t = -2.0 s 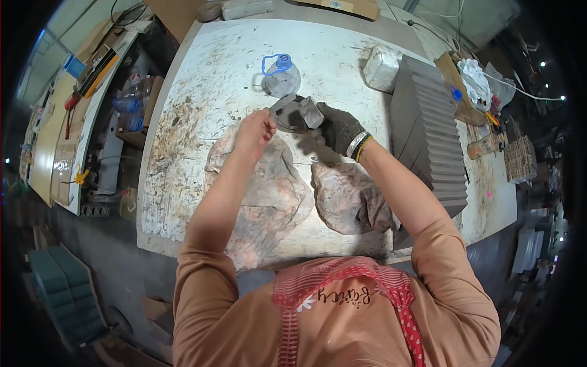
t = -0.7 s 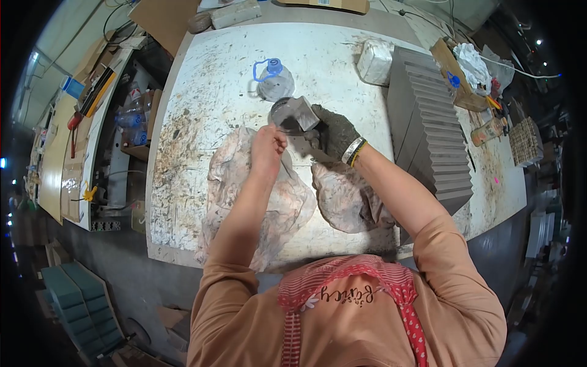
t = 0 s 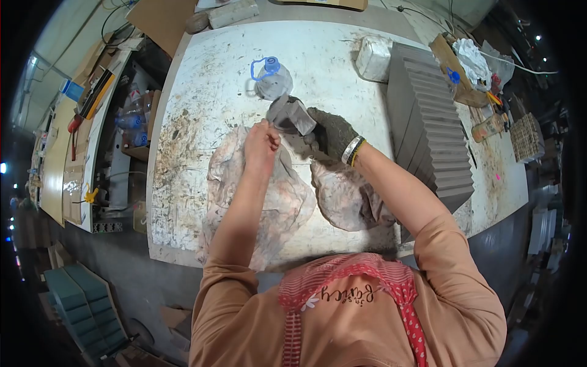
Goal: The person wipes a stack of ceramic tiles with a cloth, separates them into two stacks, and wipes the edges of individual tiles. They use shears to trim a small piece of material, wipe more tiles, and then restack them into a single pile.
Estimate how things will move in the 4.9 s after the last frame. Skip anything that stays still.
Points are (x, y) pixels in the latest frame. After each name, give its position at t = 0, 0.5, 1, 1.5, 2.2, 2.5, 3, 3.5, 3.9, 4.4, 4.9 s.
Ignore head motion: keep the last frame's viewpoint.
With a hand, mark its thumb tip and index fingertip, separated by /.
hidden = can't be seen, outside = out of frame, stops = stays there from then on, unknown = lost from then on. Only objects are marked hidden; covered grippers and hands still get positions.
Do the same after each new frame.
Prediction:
small gray-white sponge: (301, 117) (303, 114) (300, 96) (289, 104) (296, 117) (298, 118) (297, 118) (295, 120) (298, 117) (303, 119) (448, 171)
small paste-coated spatula: (277, 110) (274, 116) (272, 114) (272, 115) (272, 113) (273, 112) (277, 114) (273, 110) (278, 113) (277, 115) (278, 123)
left hand: (263, 117)/(268, 125) (261, 123)/(267, 129) (258, 117)/(263, 126) (261, 117)/(264, 126) (261, 118)/(268, 124) (260, 117)/(267, 125) (267, 119)/(274, 127) (261, 119)/(269, 126) (265, 121)/(272, 127) (268, 117)/(267, 126) (340, 149)/(330, 125)
right hand: (311, 105)/(300, 117) (314, 102)/(299, 114) (304, 100)/(305, 98) (297, 111)/(294, 95) (306, 102)/(292, 116) (308, 102)/(292, 114) (308, 106)/(294, 118) (307, 107)/(293, 116) (306, 108)/(293, 118) (314, 109)/(293, 117) (450, 189)/(430, 165)

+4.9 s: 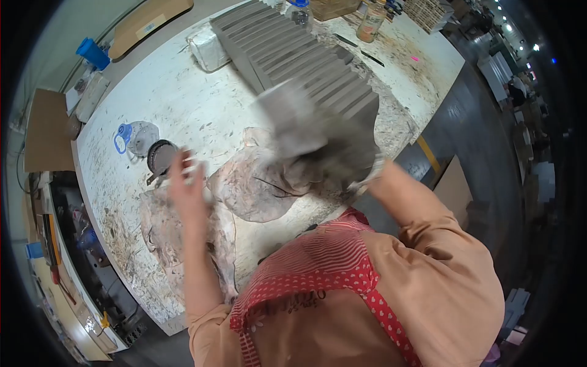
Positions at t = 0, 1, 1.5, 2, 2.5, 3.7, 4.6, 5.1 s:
small gray-white sponge: (289, 115) (359, 98) (372, 89) (322, 103) (312, 97) hidden (293, 36) (264, 47)
left hand: (203, 163)/(185, 149) (335, 152)/(301, 123) (339, 152)/(299, 122) (334, 154)/(298, 126) (340, 153)/(300, 122) (341, 155)/(301, 125) stops
right hand: (292, 139)/(272, 122) (369, 110)/(365, 83) (380, 97)/(382, 73) (339, 114)/(328, 86) (328, 106)/(322, 83) (327, 60)/(323, 43) (304, 41)/(294, 26) (278, 49)/(266, 35)

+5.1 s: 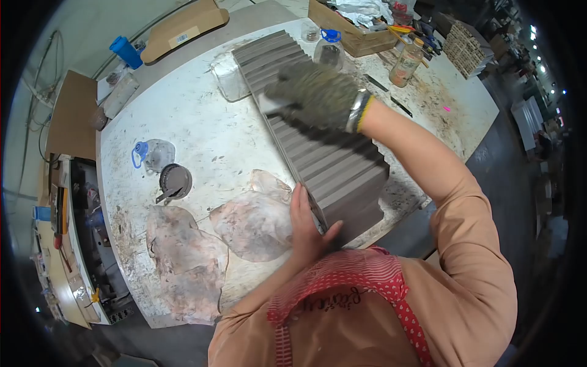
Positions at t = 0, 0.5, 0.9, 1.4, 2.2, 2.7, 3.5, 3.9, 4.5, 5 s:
small gray-white sponge: (271, 102) (263, 94) (257, 89) (262, 80) (254, 67) (295, 45) (279, 42) (262, 43) (272, 33) (272, 41)
left hand: (339, 223)/(303, 186) (335, 222)/(302, 183) (338, 222)/(302, 184) (313, 227)/(290, 190) (245, 154)/(233, 139) (250, 154)/(236, 140) (251, 154)/(236, 139) unknown
right hand: (286, 106)/(276, 87) (276, 95)/(269, 78) (264, 95)/(263, 80) (279, 77)/(271, 69) (267, 70)/(254, 56) (303, 48)/(292, 36) (295, 51)/(288, 39) (277, 41)/(270, 37) (284, 31)/(273, 24) (284, 41)/(277, 36)

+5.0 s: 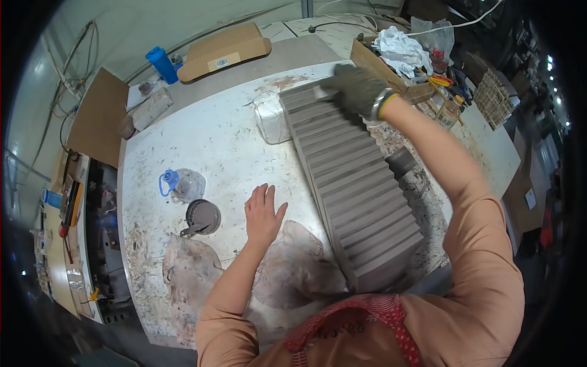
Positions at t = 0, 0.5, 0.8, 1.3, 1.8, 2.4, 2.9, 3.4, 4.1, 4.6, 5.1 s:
small gray-white sponge: (324, 91) (344, 75) (310, 83) (348, 70) (357, 78) (351, 145) (408, 157) (400, 242) (441, 228) (185, 275) (202, 284)
right hand: (336, 93)/(329, 86) (350, 78)/(343, 71) (322, 85)/(317, 79) (354, 71)/(349, 66) (367, 77)/(365, 73) (370, 148)/(359, 135) (420, 163)/(408, 148) (415, 245)/(409, 235) (447, 242)/(453, 217) (196, 284)/(188, 264) (270, 288)/(264, 273)

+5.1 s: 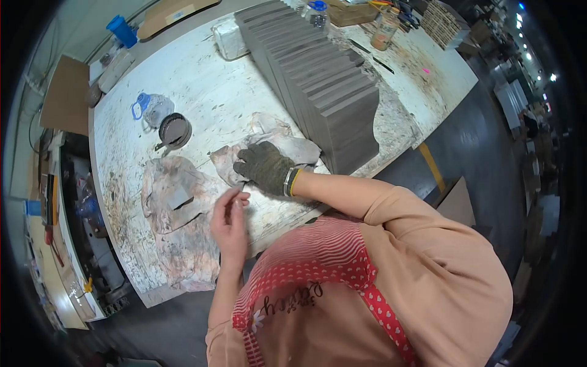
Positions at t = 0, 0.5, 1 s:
smaller stained cloth: (268, 150) (363, 63) (357, 77)
left hand: (237, 199)/(236, 187) (325, 155)/(277, 131) (346, 129)/(298, 104)
right hand: (248, 177)/(239, 161) (400, 63)/(394, 30) (379, 93)/(371, 75)

